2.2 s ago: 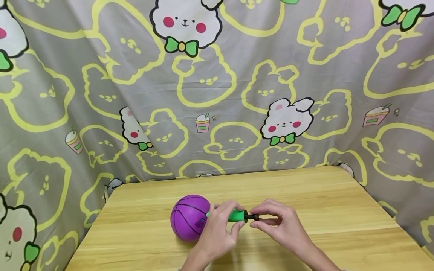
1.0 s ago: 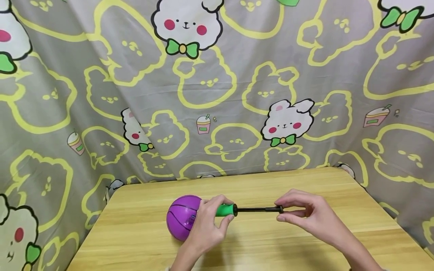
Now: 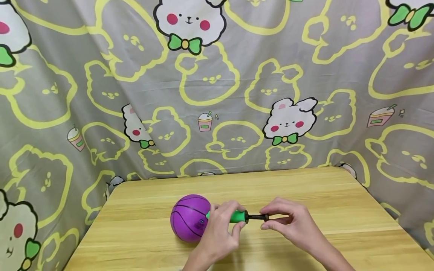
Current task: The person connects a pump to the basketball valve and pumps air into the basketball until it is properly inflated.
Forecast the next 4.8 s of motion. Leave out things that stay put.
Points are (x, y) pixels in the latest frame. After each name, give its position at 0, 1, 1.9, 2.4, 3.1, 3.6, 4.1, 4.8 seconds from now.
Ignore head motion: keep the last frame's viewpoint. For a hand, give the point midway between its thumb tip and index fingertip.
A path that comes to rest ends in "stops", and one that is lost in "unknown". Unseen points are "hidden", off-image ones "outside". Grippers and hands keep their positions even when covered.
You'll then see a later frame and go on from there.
green and black hand pump: (241, 217) (239, 215) (232, 209) (236, 213) (244, 219) (241, 216) (234, 213) (233, 211)
left hand: (246, 221) (244, 218) (236, 213) (240, 217) (249, 223) (246, 220) (239, 216) (238, 215)
right hand: (262, 222) (263, 221) (283, 213) (271, 217) (256, 225) (262, 224) (275, 220) (284, 216)

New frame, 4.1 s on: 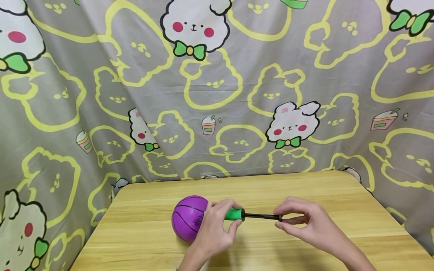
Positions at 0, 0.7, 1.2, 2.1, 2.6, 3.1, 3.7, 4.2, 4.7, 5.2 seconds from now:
green and black hand pump: (237, 215) (236, 213) (238, 215) (243, 221) (246, 223) (243, 220) (235, 215) (233, 213) (235, 214) (239, 217)
left hand: (242, 218) (241, 216) (243, 219) (249, 225) (252, 227) (248, 224) (240, 218) (239, 217) (240, 218) (244, 222)
right hand: (278, 222) (287, 218) (282, 219) (267, 228) (258, 228) (263, 227) (277, 221) (285, 218) (281, 218) (269, 222)

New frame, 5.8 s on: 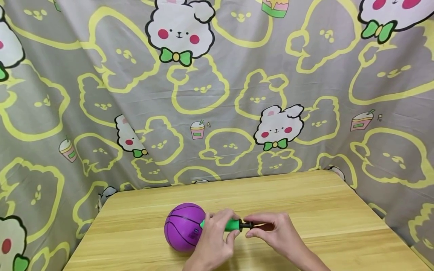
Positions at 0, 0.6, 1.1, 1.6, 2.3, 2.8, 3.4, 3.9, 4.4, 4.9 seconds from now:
green and black hand pump: (235, 225) (232, 222) (225, 217) (223, 215) (227, 219) (232, 223) (234, 224) (227, 219) (225, 217) (225, 217)
left hand: (240, 228) (237, 225) (230, 221) (228, 219) (232, 223) (237, 227) (239, 227) (233, 222) stops
right hand: (246, 228) (251, 226) (263, 222) (272, 218) (260, 221) (248, 227) (245, 227) (260, 224) (272, 221) (265, 220)

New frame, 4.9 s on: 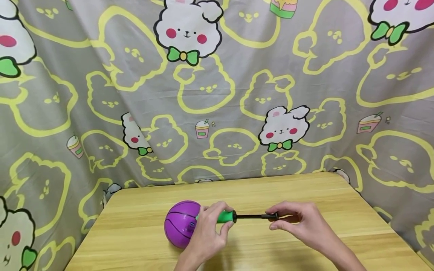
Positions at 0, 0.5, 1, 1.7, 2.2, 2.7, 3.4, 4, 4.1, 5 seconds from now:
green and black hand pump: (229, 217) (234, 220) (239, 224) (233, 218) (228, 214) (227, 214) (232, 217) (238, 222) (238, 222) (226, 215)
left hand: (234, 221) (239, 224) (244, 228) (238, 221) (232, 218) (232, 217) (237, 221) (243, 226) (243, 226) (231, 220)
right hand: (270, 221) (258, 226) (249, 227) (261, 223) (273, 219) (278, 217) (265, 222) (253, 226) (253, 227) (274, 220)

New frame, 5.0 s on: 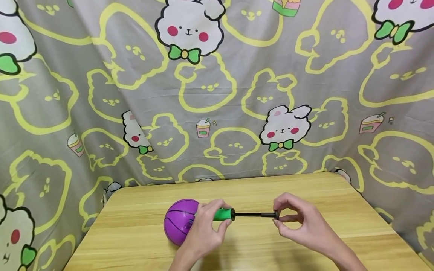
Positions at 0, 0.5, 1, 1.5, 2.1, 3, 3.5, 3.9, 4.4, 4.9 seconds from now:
green and black hand pump: (227, 215) (228, 214) (229, 215) (235, 220) (240, 223) (231, 217) (228, 216) (228, 215) (232, 217) (238, 222)
left hand: (232, 219) (232, 218) (234, 219) (240, 224) (245, 227) (236, 222) (233, 220) (233, 219) (236, 222) (243, 227)
right hand: (275, 220) (279, 218) (275, 219) (263, 224) (254, 228) (273, 223) (280, 220) (278, 220) (268, 222) (255, 227)

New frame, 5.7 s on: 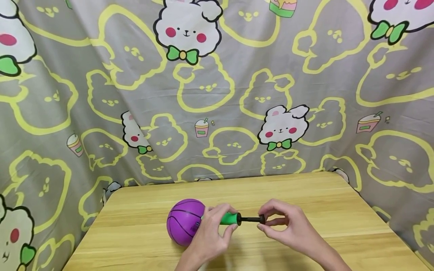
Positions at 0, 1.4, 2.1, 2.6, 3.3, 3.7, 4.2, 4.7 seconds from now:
right hand: (260, 224) (274, 216) (259, 224) (251, 228) (268, 226) (277, 223) (280, 215) (270, 218)

